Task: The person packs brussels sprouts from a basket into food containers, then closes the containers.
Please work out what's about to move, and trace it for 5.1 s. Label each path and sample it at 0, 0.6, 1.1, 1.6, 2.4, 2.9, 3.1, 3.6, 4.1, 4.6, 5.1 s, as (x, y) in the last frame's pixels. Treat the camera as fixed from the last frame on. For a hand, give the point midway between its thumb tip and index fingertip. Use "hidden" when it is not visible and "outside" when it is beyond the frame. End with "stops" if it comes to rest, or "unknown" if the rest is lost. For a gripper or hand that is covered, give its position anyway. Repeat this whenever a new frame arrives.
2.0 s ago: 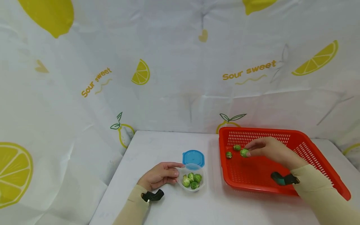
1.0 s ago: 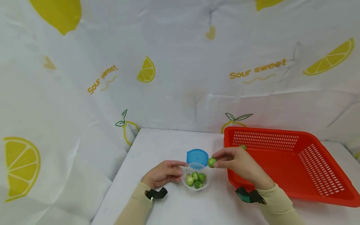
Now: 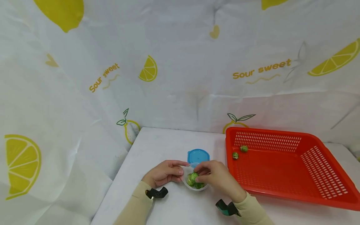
green brussels sprout: (244, 149) (244, 149) (244, 149) (244, 149) (244, 149) (244, 149) (244, 149) (242, 149) (242, 150) (246, 148) (256, 146)
right hand: (199, 178) (200, 177) (230, 154) (253, 147) (253, 149) (252, 150) (252, 150) (248, 150) (248, 151) (251, 149) (261, 147)

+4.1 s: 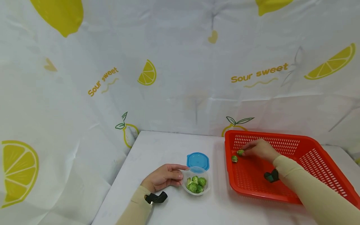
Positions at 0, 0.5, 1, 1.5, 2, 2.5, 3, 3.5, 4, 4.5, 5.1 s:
green brussels sprout: (241, 153) (245, 151) (254, 149) (249, 155) (220, 160) (196, 168) (193, 172) (195, 178) stops
right hand: (247, 153) (250, 151) (260, 150) (254, 156) (226, 161) (202, 169) (198, 173) (201, 170) (230, 152) (243, 153) (240, 158)

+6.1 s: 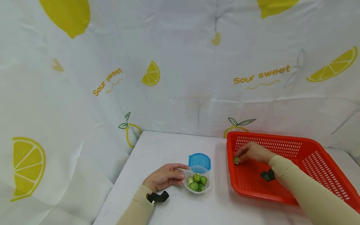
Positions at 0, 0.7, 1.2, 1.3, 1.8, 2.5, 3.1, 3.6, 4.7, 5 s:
small green brussels sprout: (236, 161) (249, 155) (241, 162) (237, 164) (210, 173) (203, 180) stops
blue plastic lid: (200, 163) (200, 163) (200, 163) (200, 163) (200, 163) (200, 163) (200, 163) (200, 162) (195, 150) (195, 158)
left hand: (191, 173) (191, 173) (191, 173) (190, 172) (191, 172) (190, 172) (188, 164) (191, 156) (187, 150) (187, 155)
right hand: (241, 160) (253, 155) (247, 161) (243, 163) (216, 172) (207, 180) (214, 157) (216, 158) (213, 153) (213, 159)

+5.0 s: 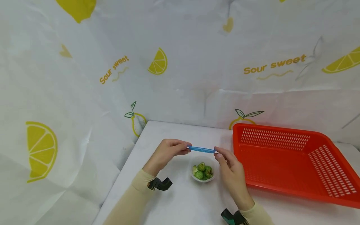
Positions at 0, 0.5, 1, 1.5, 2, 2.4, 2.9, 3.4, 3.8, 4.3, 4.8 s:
blue plastic lid: (202, 149) (200, 159) (202, 166) stops
left hand: (193, 146) (193, 153) (196, 159) (196, 160) (196, 163) stops
right hand: (220, 151) (217, 161) (218, 166) stops

